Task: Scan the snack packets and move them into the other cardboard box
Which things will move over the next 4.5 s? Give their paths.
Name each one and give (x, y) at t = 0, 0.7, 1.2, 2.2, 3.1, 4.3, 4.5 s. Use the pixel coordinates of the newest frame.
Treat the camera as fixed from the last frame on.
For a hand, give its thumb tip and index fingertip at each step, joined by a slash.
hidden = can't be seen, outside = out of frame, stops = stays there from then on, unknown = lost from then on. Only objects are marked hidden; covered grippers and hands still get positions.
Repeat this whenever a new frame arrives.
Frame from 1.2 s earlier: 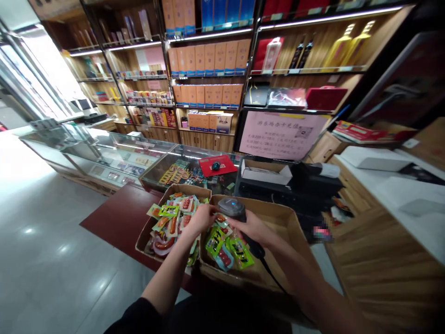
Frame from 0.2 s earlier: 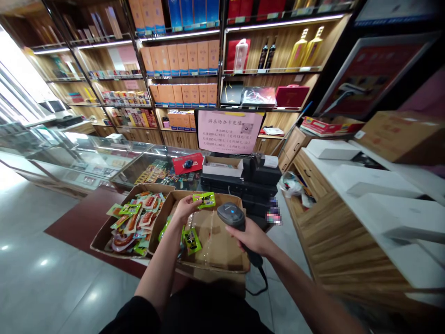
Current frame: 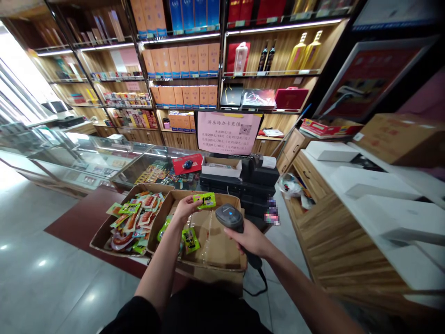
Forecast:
handheld barcode scanner: (234, 222) (231, 222) (198, 217) (199, 217) (228, 218) (223, 222) (214, 220)
green snack packet: (204, 199) (204, 201) (158, 200) (151, 196) hidden hidden hidden
green snack packet: (191, 240) (191, 240) (191, 240) (191, 240) (201, 201) (195, 204) (177, 203)
left hand: (205, 201)/(200, 200) (205, 202)/(201, 200) (161, 201)/(158, 201) (188, 229)/(191, 221) (205, 203)/(203, 199) (195, 205)/(194, 203) (176, 203)/(177, 201)
right hand: (223, 230)/(229, 229) (220, 230)/(226, 229) (186, 228)/(194, 224) (185, 222)/(195, 221) (217, 225)/(224, 225) (212, 231)/(220, 231) unknown

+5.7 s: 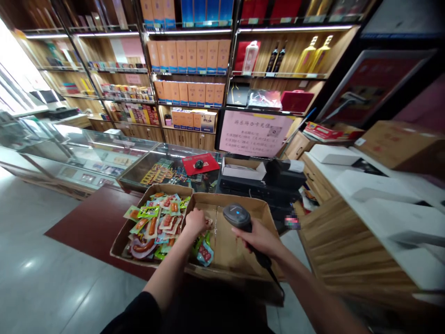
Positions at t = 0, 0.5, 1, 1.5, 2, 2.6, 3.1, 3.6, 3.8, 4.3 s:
handheld barcode scanner: (241, 222) (265, 227) (275, 230) (274, 229) (258, 225) (223, 220) (220, 218) (250, 224) (258, 226) (267, 232)
yellow snack packet: (208, 223) (223, 211) (236, 213) (236, 214) (212, 210) hidden hidden hidden hidden hidden
green snack packet: hidden hidden hidden hidden hidden (194, 236) (194, 236) (210, 237) (215, 238) (233, 216)
left hand: (212, 228)/(208, 217) (225, 214)/(222, 206) (240, 214)/(233, 210) (239, 215)/(234, 211) (215, 210)/(211, 207) (157, 200)/(153, 198) (192, 208)/(189, 203) unknown
right hand: (230, 229)/(238, 228) (256, 238)/(259, 233) (268, 243)/(268, 237) (266, 240)/(269, 238) (250, 236)/(255, 232) (214, 231)/(224, 230) (210, 227)/(218, 224) (240, 232)/(246, 230) (250, 235)/(255, 232) (261, 244)/(263, 240)

